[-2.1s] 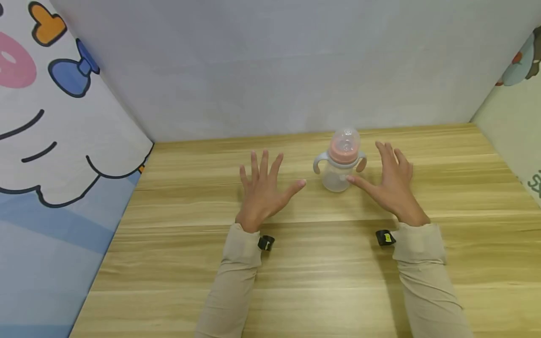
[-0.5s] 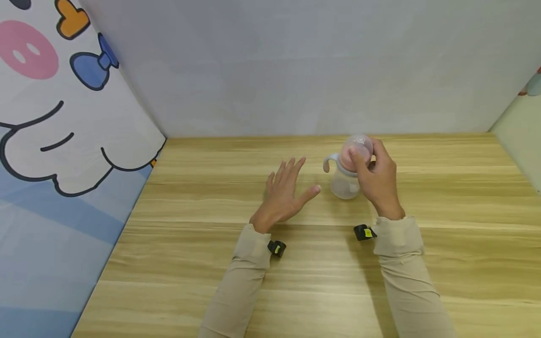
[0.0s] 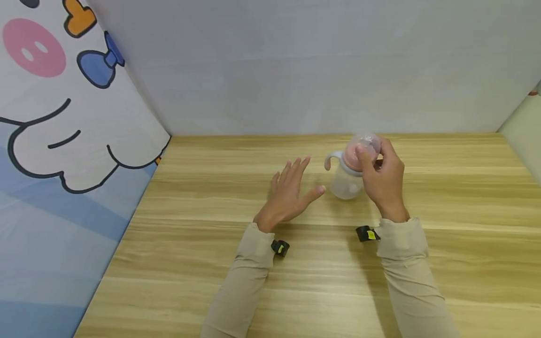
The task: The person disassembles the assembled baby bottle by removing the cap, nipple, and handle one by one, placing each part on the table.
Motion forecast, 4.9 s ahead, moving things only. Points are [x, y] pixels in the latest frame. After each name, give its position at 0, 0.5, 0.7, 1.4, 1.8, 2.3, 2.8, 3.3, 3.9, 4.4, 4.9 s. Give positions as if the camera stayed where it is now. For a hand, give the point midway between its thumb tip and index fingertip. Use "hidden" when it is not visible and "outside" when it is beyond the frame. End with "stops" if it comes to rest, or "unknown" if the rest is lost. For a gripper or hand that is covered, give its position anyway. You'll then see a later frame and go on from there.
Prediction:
translucent baby bottle body: [347, 184] [338, 182] [335, 183] [324, 187] [318, 191] [309, 198] [307, 201] [313, 200] [316, 202] [312, 204] [308, 202]
clear dome bottle cap: [365, 147] [362, 147] [359, 148] [351, 150] [344, 151] [334, 155] [332, 157] [339, 159] [344, 160] [346, 163] [349, 158]
nipple with pink collar and straw: [358, 156] [353, 155] [351, 156] [343, 159] [335, 161] [327, 166] [325, 169] [332, 169] [337, 171] [336, 178] [333, 176]
pale blue bottle handle ring: [350, 168] [343, 167] [340, 168] [331, 171] [323, 174] [314, 180] [313, 183] [319, 183] [323, 185] [321, 188] [317, 188]
left hand: [309, 170] [311, 171] [311, 172] [311, 168] [308, 169] [307, 171] [313, 175] [325, 189] [331, 189] [329, 190] [323, 192]
right hand: [353, 145] [348, 143] [346, 144] [339, 145] [331, 149] [322, 152] [320, 154] [329, 150] [335, 149] [339, 148] [340, 149]

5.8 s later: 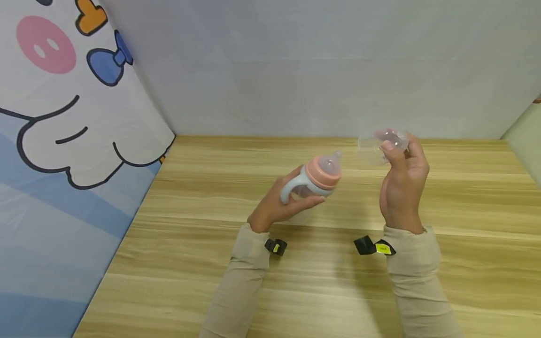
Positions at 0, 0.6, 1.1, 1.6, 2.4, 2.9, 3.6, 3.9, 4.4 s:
clear dome bottle cap: [383, 146] [418, 148] [427, 156] [428, 164] [434, 177] [429, 179] [425, 186] [424, 188] [420, 191]
right hand: [375, 138] [409, 139] [415, 150] [418, 161] [424, 171] [419, 175] [415, 178] [414, 180] [410, 183]

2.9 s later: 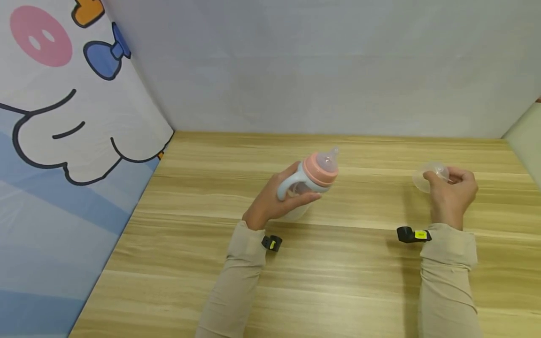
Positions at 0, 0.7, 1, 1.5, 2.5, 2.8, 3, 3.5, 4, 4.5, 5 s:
clear dome bottle cap: [430, 177] [425, 183] [424, 185] [420, 189] [420, 183] stops
right hand: [420, 172] [416, 176] [415, 177] [410, 181] [430, 151] [434, 142] [436, 140] [429, 135] [396, 137] [387, 137] [373, 142]

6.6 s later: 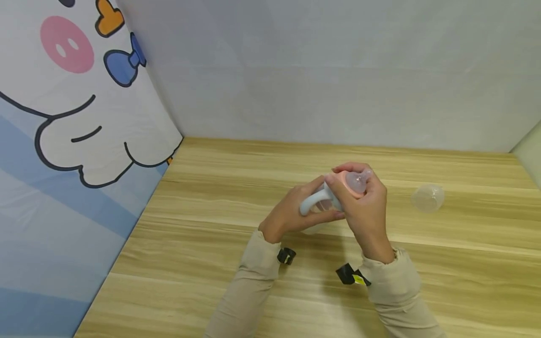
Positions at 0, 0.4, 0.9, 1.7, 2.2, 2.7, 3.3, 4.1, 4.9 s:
nipple with pink collar and straw: [352, 183] [352, 183] [354, 184] [342, 176] [338, 173] [352, 178] [367, 179] [419, 173] [440, 174]
left hand: [334, 200] [335, 202] [336, 201] [326, 196] [325, 188] [332, 195] [332, 200] [328, 202] [324, 199]
right hand: [325, 173] [325, 176] [326, 178] [341, 174] [346, 164] [330, 171] [340, 174] [386, 164] [408, 164]

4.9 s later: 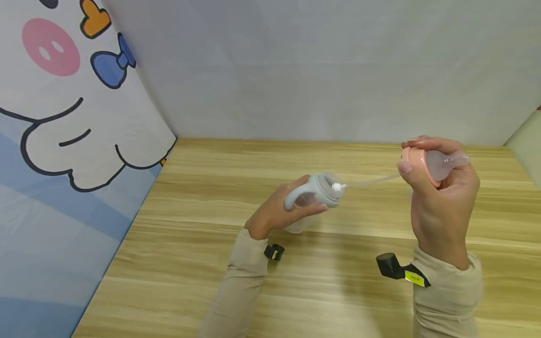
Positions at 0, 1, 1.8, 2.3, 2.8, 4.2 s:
translucent baby bottle body: [308, 203] [300, 199] [298, 198] stops
nipple with pink collar and straw: [429, 166] [429, 162] [400, 160] [367, 159] [359, 162] [367, 178]
pale blue bottle handle ring: [316, 189] [308, 185] [307, 184] stops
left hand: [318, 196] [312, 189] [311, 188] stops
right hand: [398, 157] [399, 154] [373, 153] [349, 159] [342, 162] [350, 175]

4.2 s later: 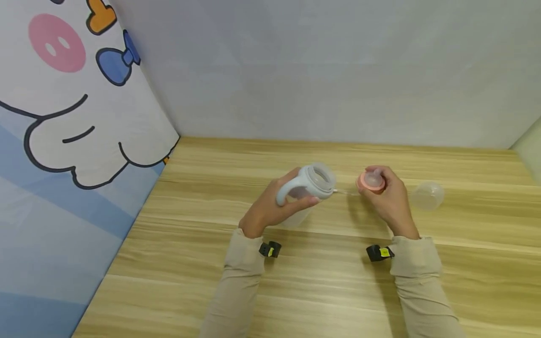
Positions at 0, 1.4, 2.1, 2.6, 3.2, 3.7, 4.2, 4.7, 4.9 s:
nipple with pink collar and straw: [372, 181] [381, 192] [386, 193] stops
pale blue bottle handle ring: [309, 183] [310, 183] [313, 184] [316, 183] [321, 184] [335, 174] [341, 170] [355, 162] [358, 160]
right hand: [354, 178] [367, 180] [353, 162] [316, 179] [319, 178] [334, 170] [340, 167] [354, 161] [358, 159]

